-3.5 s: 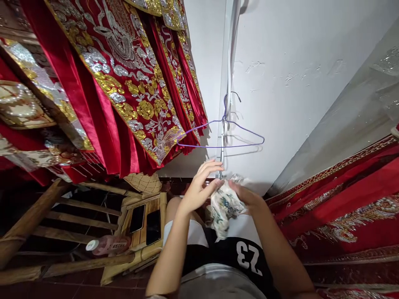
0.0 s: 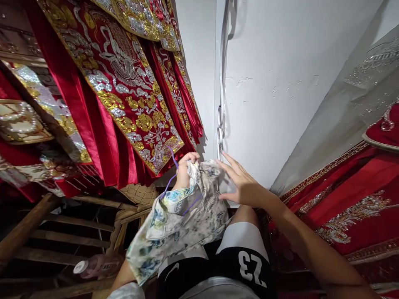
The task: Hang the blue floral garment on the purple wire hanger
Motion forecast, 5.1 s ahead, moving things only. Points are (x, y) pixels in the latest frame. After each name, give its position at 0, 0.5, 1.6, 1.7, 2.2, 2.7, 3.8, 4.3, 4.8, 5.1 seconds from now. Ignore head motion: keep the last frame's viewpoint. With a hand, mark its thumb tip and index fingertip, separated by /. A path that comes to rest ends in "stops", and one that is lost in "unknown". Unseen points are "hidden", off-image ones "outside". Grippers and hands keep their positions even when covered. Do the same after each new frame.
blue floral garment: (184, 216) (214, 176) (212, 178) (214, 180) (217, 174) (221, 174) (214, 170) (229, 177) (220, 209) (222, 213)
purple wire hanger: (181, 187) (232, 149) (224, 144) stops
left hand: (196, 164)/(192, 164) (192, 166)/(204, 170) (216, 211)/(211, 197) (216, 210)/(212, 198) (216, 208)/(212, 200) (223, 209)/(225, 214) (170, 141)/(171, 144) (192, 181)/(193, 185) (228, 193)/(231, 196) (221, 187)/(226, 177)
right hand: (219, 198)/(214, 163) (251, 169)/(259, 146) (223, 196)/(231, 212) (227, 196)/(235, 212) (226, 200)/(225, 211) (228, 154)/(227, 156) (222, 174)/(223, 184) (230, 195)/(230, 211) (229, 193)/(215, 196) (223, 199)/(216, 196)

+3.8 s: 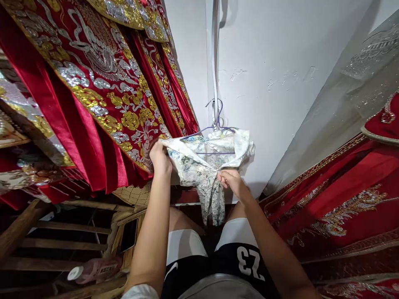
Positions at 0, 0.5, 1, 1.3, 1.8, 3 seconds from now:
blue floral garment: (209, 169) (225, 175) (217, 209) (219, 213) (212, 198) (212, 186)
purple wire hanger: (214, 140) (214, 140) (214, 140) (214, 140) (214, 140) (227, 145)
left hand: (162, 140)/(164, 143) (187, 181)/(189, 184) (224, 192)/(227, 195) (216, 186)/(222, 175) (193, 213)/(183, 216) (194, 148)/(196, 147)
right hand: (218, 172)/(219, 182) (226, 193)/(227, 210) (225, 191)/(211, 195) (219, 199)/(212, 195) (222, 158)/(216, 151) (238, 165)/(241, 170)

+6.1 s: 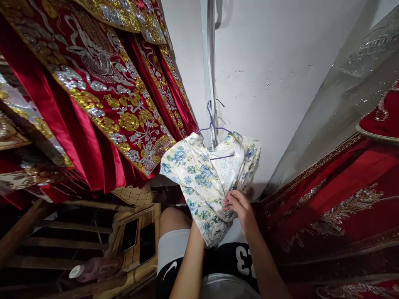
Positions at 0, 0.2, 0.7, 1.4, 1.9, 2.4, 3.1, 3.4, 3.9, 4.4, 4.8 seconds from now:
blue floral garment: (209, 181) (204, 178) (205, 176) (213, 169) stops
right hand: (227, 193)/(226, 196) (218, 195)/(225, 203) (218, 199)/(222, 212) (213, 200)/(216, 211) (216, 196)/(218, 207) (217, 190)/(218, 203) (217, 181)/(215, 190) (217, 175)/(215, 184) (216, 167)/(215, 177) (216, 156)/(215, 166) (215, 150)/(215, 161)

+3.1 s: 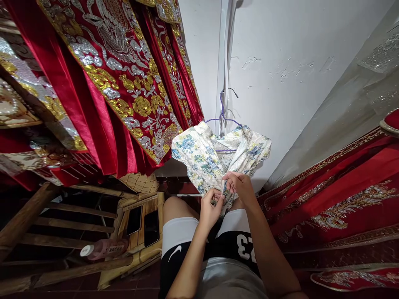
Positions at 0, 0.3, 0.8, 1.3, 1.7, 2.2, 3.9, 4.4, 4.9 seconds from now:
blue floral garment: (219, 162) (219, 162) (219, 162) (219, 162) (221, 162) (223, 162) (228, 163) (228, 180) (232, 200)
left hand: (223, 196)/(222, 198) (223, 196)/(222, 198) (224, 196)/(222, 198) (225, 197)/(224, 201) (226, 197)/(224, 203) (227, 199)/(225, 204) (181, 165)/(182, 158) (203, 171)/(205, 176) (230, 185)/(235, 179)
right hand: (226, 172)/(223, 182) (226, 167)/(223, 175) (226, 159)/(224, 168) (227, 147)/(224, 158) (227, 141)/(226, 152) (229, 135)/(226, 145) (230, 182)/(230, 190) (224, 192)/(225, 200) unknown

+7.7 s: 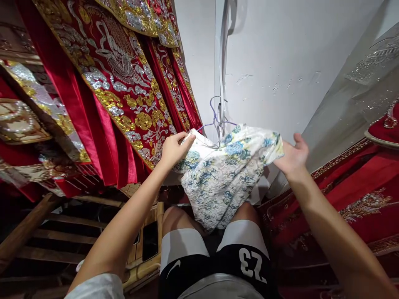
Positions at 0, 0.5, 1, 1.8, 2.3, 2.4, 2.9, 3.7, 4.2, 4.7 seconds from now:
blue floral garment: (223, 173) (185, 220) (214, 168) (217, 177) (217, 174) (220, 173) (220, 172) (225, 173) (226, 177) (230, 202)
purple wire hanger: (218, 138) (173, 175) (234, 132) (228, 144) stops
left hand: (194, 137)/(190, 144) (176, 132)/(193, 150) (190, 155)/(201, 153) (218, 206)/(214, 196) (220, 207)/(210, 196) (225, 207)/(223, 198) (226, 209)/(228, 211) (213, 133)/(216, 138) unknown
right hand: (292, 130)/(268, 135) (217, 194)/(208, 163) (254, 154)/(260, 137) (224, 200)/(230, 213) (227, 201)/(227, 214) (226, 203)/(227, 216) (232, 149)/(233, 157) (231, 155)/(231, 165) (236, 189)/(237, 200) unknown

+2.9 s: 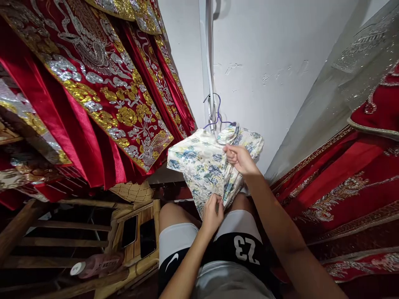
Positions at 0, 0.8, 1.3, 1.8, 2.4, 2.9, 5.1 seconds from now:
blue floral garment: (213, 166) (217, 167) (219, 171) (223, 195) (211, 189) (216, 175) hidden
purple wire hanger: (218, 133) (218, 133) (218, 133) (218, 133) (218, 133) (228, 136) hidden
left hand: (221, 202)/(222, 204) (203, 127)/(206, 132) unknown
right hand: (223, 143)/(225, 151) (222, 149)/(224, 159) (229, 182)/(231, 193) unknown

